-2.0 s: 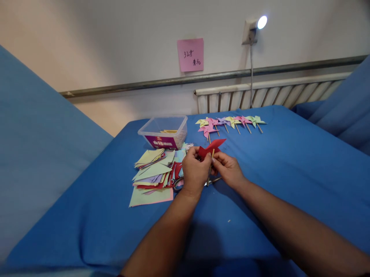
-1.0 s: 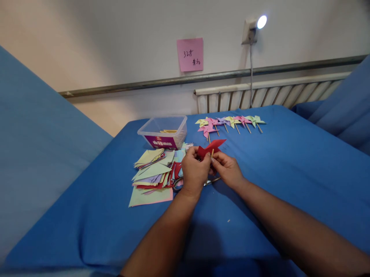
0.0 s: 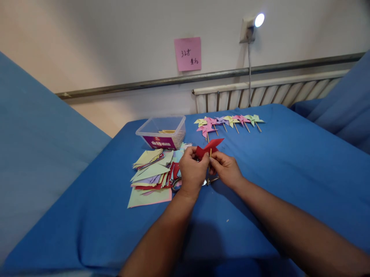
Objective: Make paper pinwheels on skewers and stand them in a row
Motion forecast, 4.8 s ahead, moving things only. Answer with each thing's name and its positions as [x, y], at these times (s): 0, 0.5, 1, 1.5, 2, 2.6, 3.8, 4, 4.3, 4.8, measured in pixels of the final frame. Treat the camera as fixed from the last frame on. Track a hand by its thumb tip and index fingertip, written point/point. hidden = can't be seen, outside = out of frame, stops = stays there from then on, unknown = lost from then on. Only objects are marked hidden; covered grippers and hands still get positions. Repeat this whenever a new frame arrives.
left hand: [207, 154]/[203, 153] [208, 154]/[204, 153] [212, 155]/[204, 149] [214, 154]/[206, 150] [218, 158]/[211, 155] [217, 157]/[210, 153] [215, 155]/[209, 153] [215, 155]/[209, 154] [215, 155]/[209, 154] [217, 158]/[210, 154]
right hand: [208, 159]/[208, 165] [208, 158]/[209, 164] [209, 159]/[209, 164] [218, 149]/[219, 145] [214, 152]/[219, 157] stops

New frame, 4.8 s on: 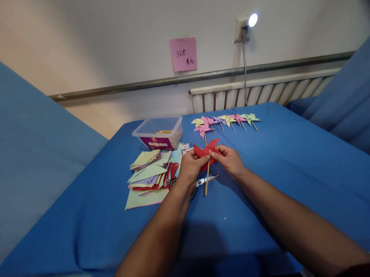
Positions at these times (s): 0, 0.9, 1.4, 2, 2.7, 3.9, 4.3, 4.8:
red paper pinwheel on a wooden skewer: [208, 154] [201, 147] [208, 143] [202, 148] [204, 153] stops
left hand: [213, 157]/[206, 153] [203, 150]/[196, 147] [194, 145]/[190, 143] [201, 148]/[199, 149] [205, 150]/[204, 150] stops
right hand: [210, 154]/[213, 156] [199, 166]/[206, 166] [204, 158]/[207, 159] [200, 166]/[203, 167] [208, 155]/[209, 154] [217, 146]/[214, 147] [219, 143]/[215, 147] [219, 144]/[218, 149]

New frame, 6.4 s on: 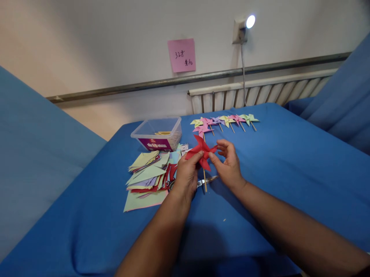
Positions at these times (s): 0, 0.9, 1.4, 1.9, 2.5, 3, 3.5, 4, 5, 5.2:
red paper pinwheel on a wooden skewer: [203, 153] [203, 153] [202, 152] [203, 151] [202, 151] [211, 152] [212, 152] stops
left hand: [204, 151]/[201, 150] [205, 153]/[200, 152] [202, 152]/[199, 152] [205, 154]/[201, 153] [202, 152]/[199, 152] [212, 155]/[210, 154] [215, 157]/[210, 154] [214, 156]/[207, 153] [208, 155]/[207, 151] [210, 156]/[209, 153]
right hand: [210, 156]/[217, 143] [204, 162]/[206, 149] [204, 163]/[209, 152] [206, 160]/[204, 159] [213, 153]/[216, 147] [213, 150]/[213, 150] [214, 149]/[214, 149] stops

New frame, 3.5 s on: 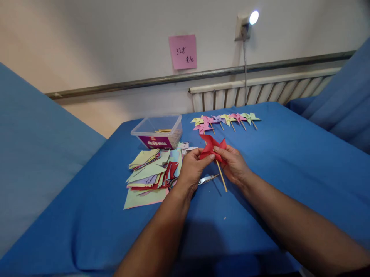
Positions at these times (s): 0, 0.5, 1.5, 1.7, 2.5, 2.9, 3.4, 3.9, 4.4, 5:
left hand: [216, 156]/[211, 152] [215, 154]/[208, 151] [209, 153]/[208, 149] [211, 155]/[210, 151] [211, 155]/[211, 154] [211, 156]/[210, 156] [216, 160]/[208, 141] [216, 158]/[213, 158] [214, 156]/[214, 158] [202, 147]/[201, 146]

